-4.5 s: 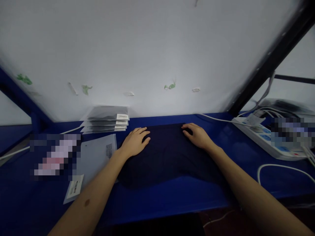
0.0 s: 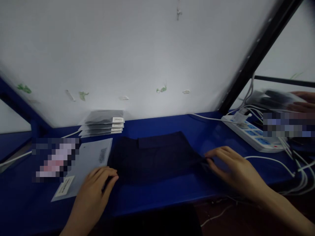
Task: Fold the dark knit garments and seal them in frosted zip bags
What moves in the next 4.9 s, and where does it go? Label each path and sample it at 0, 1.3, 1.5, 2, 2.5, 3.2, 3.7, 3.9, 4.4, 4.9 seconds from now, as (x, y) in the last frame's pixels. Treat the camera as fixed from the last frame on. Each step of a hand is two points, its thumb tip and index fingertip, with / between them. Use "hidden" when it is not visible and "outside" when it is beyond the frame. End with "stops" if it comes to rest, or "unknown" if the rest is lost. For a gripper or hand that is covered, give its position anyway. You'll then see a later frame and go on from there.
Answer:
dark navy knit garment: (157, 159) (155, 146) (156, 146) (156, 145) (156, 145) (159, 143) (141, 147) (138, 151) (146, 146) (163, 141)
left hand: (116, 177)/(117, 176) (123, 141)/(124, 143) (124, 141)/(123, 143) (124, 141)/(124, 142) (124, 140)/(125, 139) (164, 158)/(163, 160) (173, 165)/(166, 167) (172, 166)/(167, 166) (172, 164)/(169, 158) (169, 163)/(172, 158)
right hand: (209, 160)/(206, 158) (185, 131)/(183, 131) (185, 131)/(184, 130) (185, 132)/(185, 131) (185, 130)/(187, 126) (188, 124)/(186, 123) (138, 127)/(137, 126) (135, 137)/(132, 133) (146, 140)/(140, 134) (168, 132)/(166, 126)

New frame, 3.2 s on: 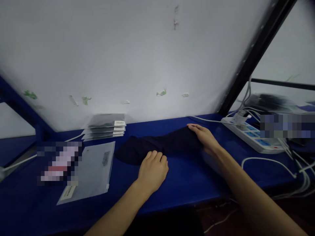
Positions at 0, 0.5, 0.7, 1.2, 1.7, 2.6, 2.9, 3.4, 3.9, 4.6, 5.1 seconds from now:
dark navy knit garment: (160, 146) (142, 149) (140, 153) (147, 149) (164, 143) (166, 147) (167, 149) (174, 153) (165, 152) (158, 152) (160, 150)
frosted zip bag with label: (92, 170) (92, 170) (92, 170) (92, 170) (92, 170) (93, 167) (122, 153) (141, 136) (143, 135) (144, 136) (150, 134)
left hand: (165, 160)/(164, 163) (174, 167)/(167, 169) (173, 168)/(169, 168) (173, 166)/(171, 160) (170, 165)/(173, 161) (112, 165)/(108, 165) (128, 165)/(135, 160) (145, 142)/(146, 143) (149, 146)/(151, 145) (145, 138)/(147, 139) (150, 145)/(152, 144)
right hand: (188, 126)/(186, 125) (140, 130)/(138, 129) (137, 140)/(133, 136) (147, 143)/(141, 137) (168, 134)/(167, 129) (170, 136)/(168, 132) (169, 135)/(169, 134) (171, 138)/(167, 137) (165, 137)/(159, 135) (153, 153)/(148, 153) (157, 148)/(152, 145)

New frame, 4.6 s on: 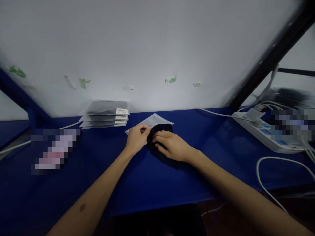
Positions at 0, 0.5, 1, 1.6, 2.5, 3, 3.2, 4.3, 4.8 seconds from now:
dark navy knit garment: (164, 144) (165, 143) (167, 137) (161, 133) (160, 132) (158, 129) (158, 130) (162, 128) (164, 125)
frosted zip bag with label: (150, 127) (156, 124) (160, 124) (160, 123) (162, 123) (158, 124) (158, 125) (161, 124) (165, 123)
left hand: (149, 128)/(151, 130) (154, 136)/(156, 135) (158, 141)/(158, 143) (152, 137)/(152, 139) (159, 141)/(151, 132) (143, 131)/(142, 128) (143, 132)/(142, 129) (155, 135)/(150, 137) (156, 135)/(156, 138)
right hand: (157, 145)/(153, 145) (162, 140)/(155, 137) (167, 130)/(162, 132) (162, 139)/(157, 134) (171, 133)/(167, 124) (174, 132)/(165, 125) (175, 132)/(166, 125) (174, 128)/(169, 120) (160, 137)/(157, 135)

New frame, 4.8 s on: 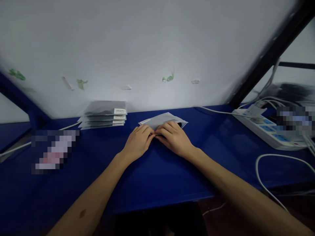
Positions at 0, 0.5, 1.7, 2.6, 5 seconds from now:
dark navy knit garment: (161, 124) (158, 124) (131, 153) (128, 160) (104, 104)
frosted zip bag with label: (161, 122) (158, 122) (129, 153) (127, 158) (104, 103)
left hand: (154, 134)/(153, 137) (151, 129)/(150, 133) (153, 143)/(153, 131) (134, 133)/(137, 131) (84, 96)/(93, 107)
right hand: (157, 136)/(155, 134) (165, 127)/(164, 128) (167, 130)/(163, 130) (170, 127)/(168, 129) (167, 128)/(166, 130)

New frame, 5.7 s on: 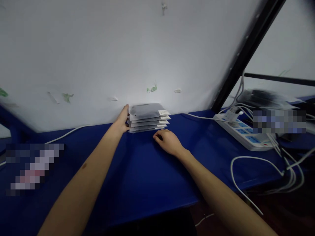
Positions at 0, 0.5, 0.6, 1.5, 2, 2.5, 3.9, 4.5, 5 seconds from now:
dark navy knit garment: (147, 109) (160, 108) (160, 108) (155, 113) (127, 143) (122, 175) (119, 176) stops
frosted zip bag with label: (147, 109) (160, 108) (160, 108) (156, 113) (128, 143) (123, 173) (125, 176) (125, 170) (126, 169)
stack of packed frosted bags: (148, 121) (159, 119) stops
left hand: (128, 103)/(133, 111) (131, 113)/(133, 116) (127, 120)/(126, 120) (122, 150)/(119, 140) (116, 143)/(118, 133) (138, 161)/(133, 163) (144, 163)/(144, 148) (139, 160)/(138, 145) (138, 157)/(137, 146)
right hand: (154, 136)/(154, 139) (154, 136)/(153, 139) (155, 135)/(154, 138) (175, 121)/(175, 117) (135, 159)/(135, 156) (145, 142)/(148, 144) (151, 195)/(153, 201) (148, 144)/(148, 146) (147, 143)/(146, 142)

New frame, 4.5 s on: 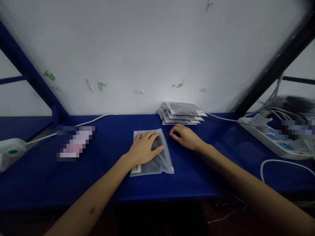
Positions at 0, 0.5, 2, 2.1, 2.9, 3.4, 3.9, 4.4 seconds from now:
dark navy knit garment: (152, 155) (152, 155) (183, 140) (183, 139) (172, 141) (173, 137) (173, 138) (168, 139)
frosted zip bag with label: (152, 154) (152, 153) (153, 154) (146, 153) (123, 143) stops
left hand: (164, 147)/(161, 135) (163, 145)/(160, 136) (160, 148)/(158, 137) (155, 144)/(153, 138) (139, 134)/(143, 128) (160, 146)/(160, 148) (160, 148)/(155, 152) (158, 145)/(153, 150)
right hand: (171, 135)/(171, 137) (169, 135)/(168, 134) (184, 129)/(187, 128) (181, 127)/(186, 127) (162, 146)/(170, 148) (165, 139)/(167, 140) (161, 140)/(166, 138) (159, 141)/(165, 140)

